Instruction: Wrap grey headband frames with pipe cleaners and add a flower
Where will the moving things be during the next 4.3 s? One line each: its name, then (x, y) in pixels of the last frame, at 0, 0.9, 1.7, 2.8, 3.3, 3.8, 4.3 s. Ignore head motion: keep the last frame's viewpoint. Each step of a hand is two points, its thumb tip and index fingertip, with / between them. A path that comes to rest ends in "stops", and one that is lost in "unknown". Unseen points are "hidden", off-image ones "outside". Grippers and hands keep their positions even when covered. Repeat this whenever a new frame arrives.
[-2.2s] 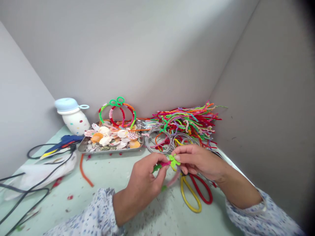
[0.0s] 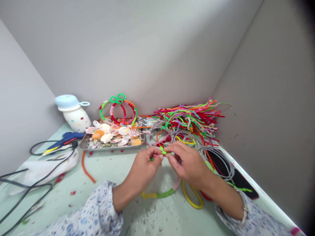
multicolored pipe-cleaner headband with green flower: (163, 153) (164, 153) (164, 155) (167, 156) (166, 157) (168, 158) (165, 157)
left hand: (162, 156)/(163, 159) (162, 157)/(164, 159) (163, 158)/(163, 155) (164, 158)/(171, 156) (164, 159)/(169, 159) (164, 160)/(170, 160) (162, 159)/(167, 160)
right hand: (170, 155)/(164, 152) (170, 153)/(164, 153) (172, 155)/(165, 155) (172, 153)/(168, 155) (171, 153)/(168, 158) stops

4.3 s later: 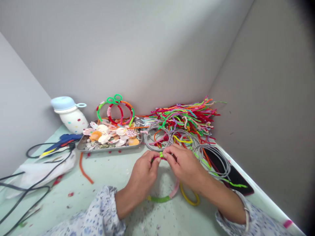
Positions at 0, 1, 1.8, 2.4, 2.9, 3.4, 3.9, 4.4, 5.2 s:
multicolored pipe-cleaner headband with green flower: (161, 156) (159, 155) (158, 156) (157, 157) (157, 158) (157, 159) (157, 161) (159, 152) (157, 154)
left hand: (158, 158)/(164, 159) (158, 156)/(162, 159) (160, 159)/(159, 164) (158, 162)/(161, 161) (158, 163)/(160, 163) (156, 162)/(160, 162) (159, 152)/(162, 158) (158, 156)/(160, 156) (159, 153)/(161, 154)
right hand: (167, 154)/(164, 158) (166, 157)/(158, 155) (166, 157)/(158, 156) (167, 157)/(157, 158) (167, 157)/(157, 159) (167, 158)/(158, 161) (166, 160)/(157, 160) (165, 150)/(162, 150) (166, 156)/(160, 154)

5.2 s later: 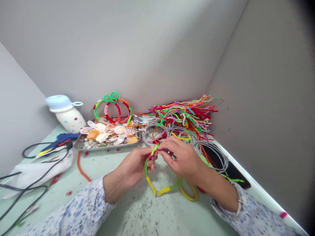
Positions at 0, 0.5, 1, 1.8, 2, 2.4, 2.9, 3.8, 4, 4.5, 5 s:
multicolored pipe-cleaner headband with green flower: (155, 151) (155, 151) (156, 152) (155, 151) (156, 152) (157, 153) (158, 154) (159, 157) (160, 157) (159, 151) (158, 150)
left hand: (156, 150)/(158, 151) (156, 149)/(158, 150) (159, 149)/(160, 152) (156, 148)/(159, 149) (157, 150)/(160, 150) (158, 150)/(161, 153) (159, 151)/(162, 157) (162, 152)/(166, 159) (161, 153)/(166, 160) (157, 147)/(161, 155) (159, 153)/(162, 155)
right hand: (163, 152)/(157, 151) (162, 153)/(157, 152) (163, 154)/(159, 153) (161, 151)/(158, 149) (162, 152)/(158, 151) (164, 154)/(159, 152) (164, 154)/(160, 153) (165, 153)/(163, 153) (165, 154)/(163, 153) (165, 151)/(162, 149) (163, 148)/(160, 147)

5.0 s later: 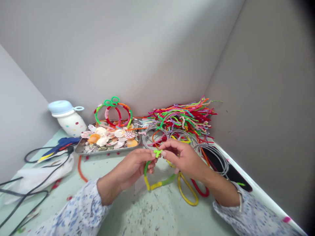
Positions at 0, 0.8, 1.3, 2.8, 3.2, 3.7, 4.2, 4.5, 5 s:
left hand: (158, 157)/(161, 159) (158, 159)/(160, 161) (158, 157)/(158, 159) (157, 157)/(153, 159) (159, 160)/(157, 162) stops
right hand: (163, 152)/(159, 151) (165, 153)/(160, 155) (163, 157)/(158, 155) (162, 159)/(155, 158) (167, 155)/(157, 151) (165, 156)/(160, 155) (166, 156)/(161, 157) stops

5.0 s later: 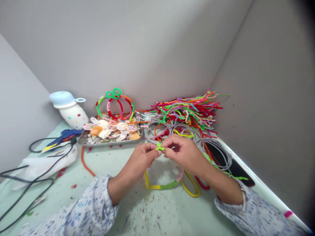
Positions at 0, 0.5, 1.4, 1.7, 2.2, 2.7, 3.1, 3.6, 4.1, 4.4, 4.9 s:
multicolored pipe-cleaner headband with green flower: (160, 148) (159, 149) (159, 148) (159, 147) (157, 146) (161, 152) (162, 154) (163, 154) (161, 149) (158, 148) (160, 155)
left hand: (161, 152)/(162, 153) (160, 151)/(161, 154) (162, 149)/(161, 153) (161, 149)/(160, 153) (156, 150)/(157, 152) (159, 157)/(158, 159) (160, 159)/(159, 162) (160, 159)/(160, 161) (155, 154)/(158, 154) (152, 153)/(155, 153) (157, 157)/(157, 159)
right hand: (167, 150)/(162, 150) (166, 150)/(161, 149) (166, 149)/(161, 147) (165, 149)/(160, 148) (162, 148)/(159, 139) (164, 154)/(159, 149) (166, 157)/(159, 152) (167, 162)/(159, 142) (168, 146)/(159, 139) (167, 156)/(159, 140) (163, 158)/(155, 150)

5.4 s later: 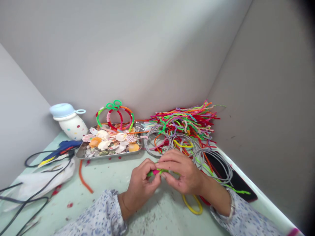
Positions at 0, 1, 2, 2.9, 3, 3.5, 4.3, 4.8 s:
multicolored pipe-cleaner headband with green flower: (160, 172) (161, 167) (155, 161) (157, 164) (156, 164) (155, 163) (151, 157) (154, 161)
left hand: (158, 172)/(159, 174) (157, 171)/(158, 171) (150, 166)/(151, 165) (152, 169)/(154, 170) (153, 169)/(154, 169) (153, 168)/(154, 168) (150, 162)/(150, 164) (152, 166)/(152, 167)
right hand: (165, 175)/(156, 169) (166, 174)/(161, 159) (188, 147)/(184, 151) (178, 158)/(177, 159) (177, 156)/(177, 158) (181, 154)/(180, 156) (175, 160)/(173, 162) (173, 166)/(172, 169)

